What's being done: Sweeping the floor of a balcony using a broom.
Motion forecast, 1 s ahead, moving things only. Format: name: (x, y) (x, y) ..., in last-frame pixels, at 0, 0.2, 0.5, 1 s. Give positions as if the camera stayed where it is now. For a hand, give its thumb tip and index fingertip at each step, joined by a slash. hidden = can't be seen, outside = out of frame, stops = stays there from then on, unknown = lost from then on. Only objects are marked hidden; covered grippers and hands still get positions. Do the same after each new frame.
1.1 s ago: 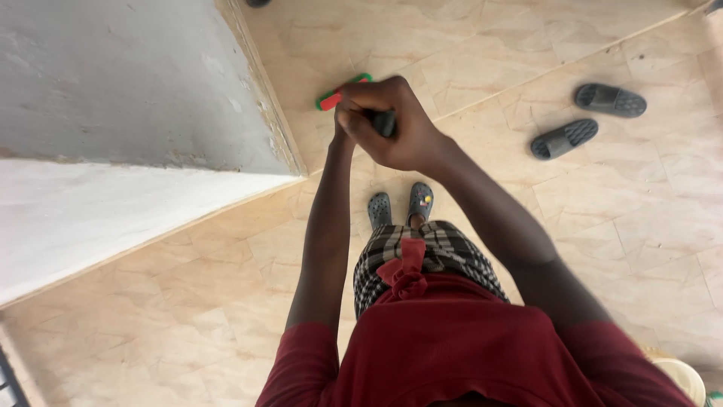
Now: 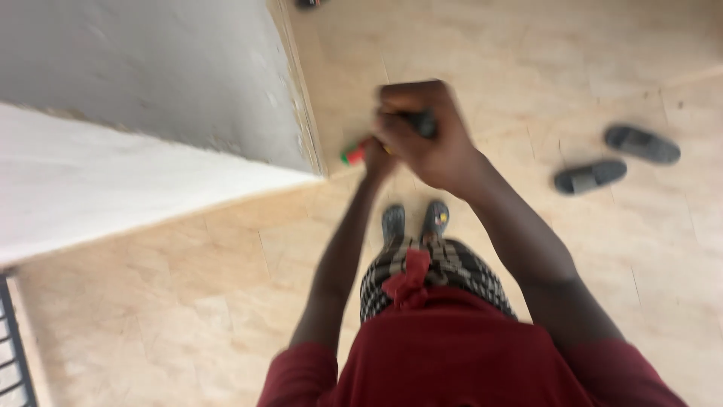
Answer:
broom with yellow handle and red-green head: (386, 145) (420, 136) (406, 98) (418, 141)
left hand: (400, 125)/(400, 120) (433, 139)/(424, 141) (419, 96)/(415, 96) (437, 142)/(430, 144)
right hand: (385, 119)/(411, 131) (470, 74)/(465, 91) (430, 104)/(429, 112) (442, 100)/(459, 121)

